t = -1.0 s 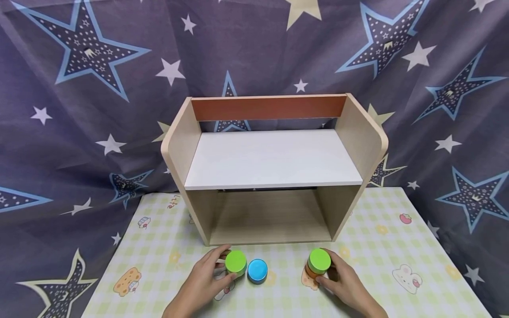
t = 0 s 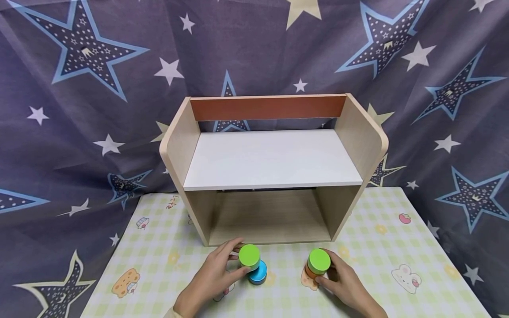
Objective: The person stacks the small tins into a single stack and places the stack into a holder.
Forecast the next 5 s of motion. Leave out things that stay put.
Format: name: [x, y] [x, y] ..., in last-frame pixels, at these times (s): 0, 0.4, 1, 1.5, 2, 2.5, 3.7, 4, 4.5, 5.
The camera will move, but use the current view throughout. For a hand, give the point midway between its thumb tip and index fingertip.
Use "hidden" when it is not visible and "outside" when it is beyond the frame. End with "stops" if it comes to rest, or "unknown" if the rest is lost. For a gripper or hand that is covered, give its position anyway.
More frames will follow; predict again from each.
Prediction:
green round tin: [250, 257] [257, 254] [264, 251] [272, 252] [280, 252] [288, 251] [305, 252] [311, 253] [320, 256] [322, 255]
left hand: [241, 252] [248, 250] [257, 246] [265, 246] [273, 246] [280, 245] [299, 247] [304, 248] [314, 251] [317, 250]

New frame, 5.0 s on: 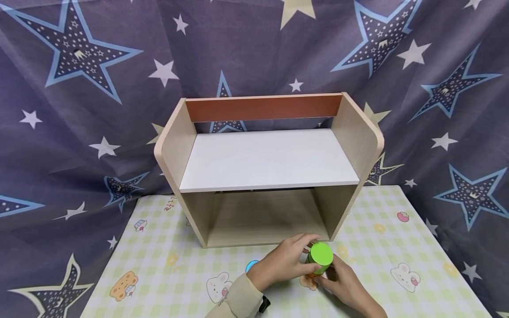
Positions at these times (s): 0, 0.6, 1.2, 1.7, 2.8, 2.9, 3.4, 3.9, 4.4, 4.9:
left hand: [314, 251] [314, 252] [295, 248] [273, 248] [253, 258] [253, 258] [251, 264] stops

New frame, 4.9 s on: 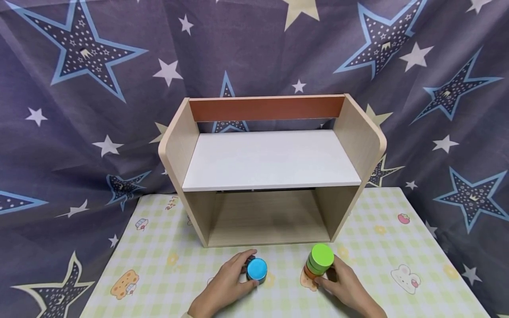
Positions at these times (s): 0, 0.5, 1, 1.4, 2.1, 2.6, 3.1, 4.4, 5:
blue round tin: [257, 270] [259, 267] [262, 263] [264, 259] [270, 252] [276, 248] [281, 244] [303, 242] [313, 247]
left hand: [252, 264] [254, 261] [256, 257] [258, 253] [264, 246] [269, 243] [273, 239] [297, 238] [307, 242]

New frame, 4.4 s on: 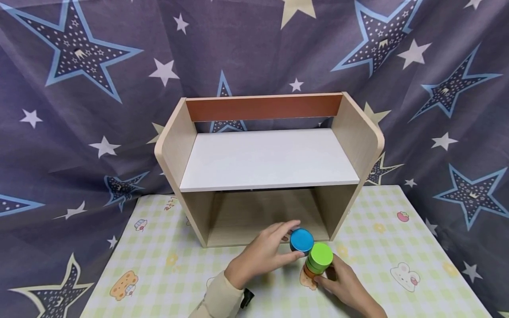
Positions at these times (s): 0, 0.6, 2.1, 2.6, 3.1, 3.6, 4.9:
blue round tin: [301, 242] [311, 246] [324, 250] stops
left hand: [295, 237] [305, 241] [319, 245] [317, 246] [305, 247] [301, 253] [306, 258]

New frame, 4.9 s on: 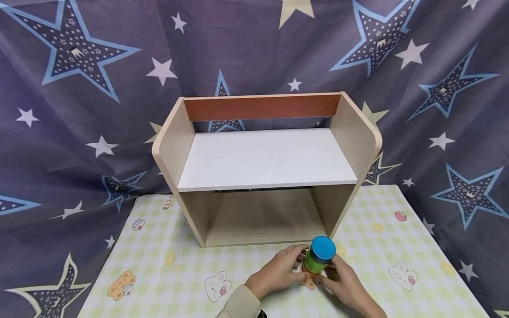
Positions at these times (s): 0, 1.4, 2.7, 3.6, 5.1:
green round tin: [318, 260] [316, 259] [291, 258] [275, 259] [274, 251]
blue round tin: [322, 250] [320, 249] [293, 246] [276, 246] [275, 237]
green round tin: [315, 266] [313, 266] [289, 265] [274, 266] [273, 259]
orange round tin: [312, 272] [311, 272] [288, 272] [274, 273] [272, 266]
left hand: [304, 258] [304, 259] [281, 257] unknown
right hand: [307, 261] [307, 261] [284, 260] [271, 261] [270, 254]

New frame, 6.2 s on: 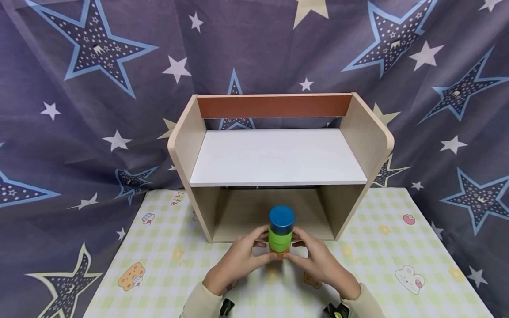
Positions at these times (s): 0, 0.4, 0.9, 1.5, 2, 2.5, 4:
green round tin: [280, 237] [280, 231] [281, 225] [283, 217] [284, 210] [286, 202] [287, 168]
blue round tin: [282, 220] [281, 214] [283, 206] [286, 196] [287, 188] [289, 180] [291, 142]
green round tin: [279, 246] [279, 241] [280, 235] [283, 227] [283, 222] [283, 215] [286, 184]
orange round tin: [278, 254] [278, 249] [280, 245] [282, 238] [283, 233] [282, 227] [285, 198]
left hand: [269, 239] [268, 235] [268, 230] [270, 224] [270, 219] [270, 212] [271, 185]
right hand: [277, 240] [278, 236] [280, 231] [282, 224] [282, 219] [284, 213] [287, 185]

